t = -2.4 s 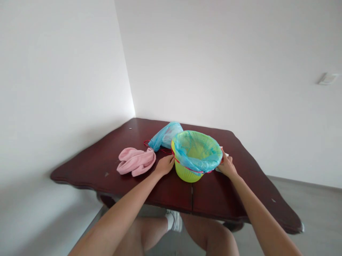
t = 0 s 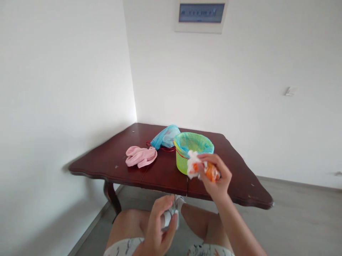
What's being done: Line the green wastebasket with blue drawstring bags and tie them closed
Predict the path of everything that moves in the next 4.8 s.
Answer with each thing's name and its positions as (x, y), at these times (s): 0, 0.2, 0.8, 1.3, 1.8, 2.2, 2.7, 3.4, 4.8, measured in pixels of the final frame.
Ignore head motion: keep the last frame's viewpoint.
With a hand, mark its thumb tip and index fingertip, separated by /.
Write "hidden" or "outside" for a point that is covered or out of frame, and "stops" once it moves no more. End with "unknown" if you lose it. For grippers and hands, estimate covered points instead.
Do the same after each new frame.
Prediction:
crumpled orange and white wrapper trash: (202, 168) (200, 135) (197, 147) hidden hidden hidden hidden hidden hidden
left hand: (172, 216)/(173, 203) (172, 202)/(175, 192) (187, 159)/(192, 152) (189, 141)/(186, 143) (186, 145)/(190, 147) (173, 139)/(176, 138) (173, 141)/(168, 142) (178, 109)/(180, 113) (170, 111)/(176, 117)
right hand: (199, 164)/(201, 163) (195, 136)/(202, 128) (207, 159)/(203, 154) (209, 141)/(211, 147) (203, 148)/(208, 149) (203, 155)/(207, 156) (216, 144)/(212, 144) (221, 122)/(222, 128) (228, 127)/(226, 133)

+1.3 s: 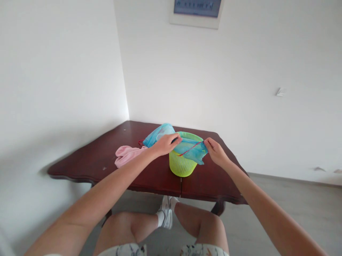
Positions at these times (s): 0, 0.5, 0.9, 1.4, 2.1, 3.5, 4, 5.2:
blue drawstring bag: (190, 148) (190, 149) (184, 147) (184, 147) (189, 141) (187, 143) (185, 139) (187, 142)
left hand: (183, 141)/(180, 142) (180, 145)/(185, 146) (167, 139)/(170, 138) (167, 141)/(161, 142) (172, 107)/(174, 111) (162, 108)/(169, 116) (176, 86)/(181, 85) (186, 105)/(187, 77)
right hand: (204, 141)/(205, 147) (198, 148)/(203, 149) (198, 155)/(201, 156) (211, 144)/(207, 143) (216, 121)/(217, 127) (224, 127)/(222, 133) (219, 121)/(222, 102) (218, 119)/(213, 102)

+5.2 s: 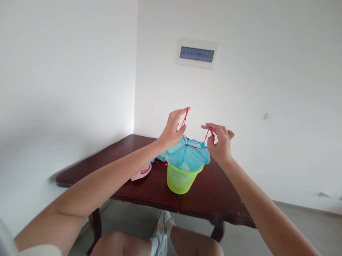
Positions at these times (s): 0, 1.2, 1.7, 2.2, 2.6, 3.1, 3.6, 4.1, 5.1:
blue drawstring bag: (187, 156) (187, 166) (182, 162) (181, 164) (182, 162) (184, 161) (188, 169) (190, 165) (183, 161)
left hand: (187, 127)/(189, 109) (203, 140)/(192, 158) (191, 133)/(184, 146) (190, 134)/(187, 153) (186, 129)/(194, 142) (191, 145)/(194, 146) (188, 157)/(205, 147) (179, 165)/(184, 175) (180, 198)/(191, 187)
right hand: (211, 138)/(206, 126) (202, 143)/(201, 138) (202, 137)/(202, 150) (200, 141)/(200, 152) (187, 155)/(190, 166) (194, 148)/(189, 163) (196, 150)/(191, 152) (200, 144)/(195, 149) (183, 157)/(186, 157)

